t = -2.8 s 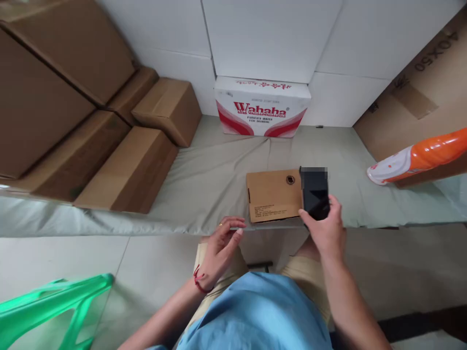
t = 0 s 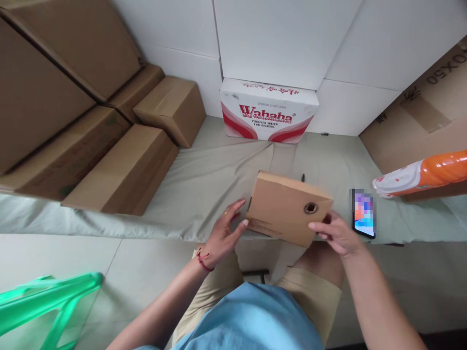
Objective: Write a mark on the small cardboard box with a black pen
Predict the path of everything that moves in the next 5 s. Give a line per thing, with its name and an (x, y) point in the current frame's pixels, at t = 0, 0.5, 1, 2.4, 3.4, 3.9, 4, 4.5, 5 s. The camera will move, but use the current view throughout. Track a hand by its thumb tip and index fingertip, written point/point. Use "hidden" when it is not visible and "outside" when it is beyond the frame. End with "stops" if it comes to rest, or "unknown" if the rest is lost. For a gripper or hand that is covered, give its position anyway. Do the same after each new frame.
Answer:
small flat cardboard box with printed text: (288, 209) (343, 168) (383, 138) stops
long narrow taped cardboard box: (123, 170) (123, 170) (123, 170) (270, 225) (267, 235) (275, 230) (276, 232) (275, 230) (281, 234)
left hand: (246, 220)/(245, 201) (223, 212)/(224, 204) (219, 208)/(220, 202) (229, 209)/(226, 218) (227, 233)/(231, 223) (223, 235)/(235, 227) (228, 246)/(242, 236) (223, 229)/(229, 221) (228, 228)/(239, 234)

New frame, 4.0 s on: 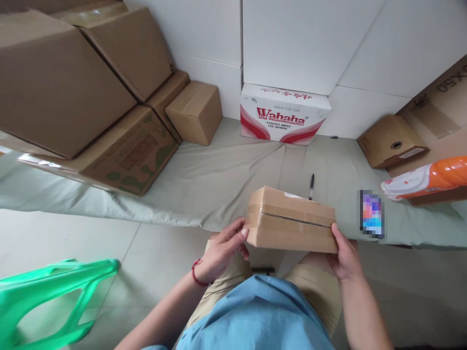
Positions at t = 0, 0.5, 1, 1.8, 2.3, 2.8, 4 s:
long narrow taped cardboard box: (291, 221) (291, 218) (297, 221) (292, 206) (292, 215) (292, 207) (294, 205)
left hand: (250, 230)/(258, 225) (242, 217)/(245, 212) (246, 217)/(254, 225) (230, 213)/(244, 201) (244, 223)/(246, 206) (252, 224)/(242, 198) (260, 222)/(257, 193)
right hand: (331, 223)/(328, 221) (361, 235)/(335, 214) (334, 255)/(352, 218) (343, 236)/(337, 224) (336, 230)/(329, 223) unknown

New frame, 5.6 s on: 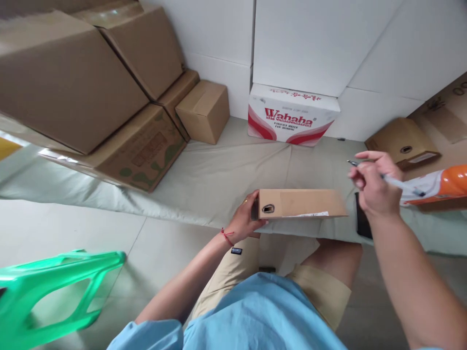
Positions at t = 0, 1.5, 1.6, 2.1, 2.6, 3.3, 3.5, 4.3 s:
black and white pen: (387, 179) (292, 203) (292, 203) (291, 204) (300, 198) stops
right hand: (363, 164)/(357, 158) (278, 204)/(274, 210) (277, 204)/(273, 209) (276, 206)/(273, 212) (284, 200)/(280, 205) stops

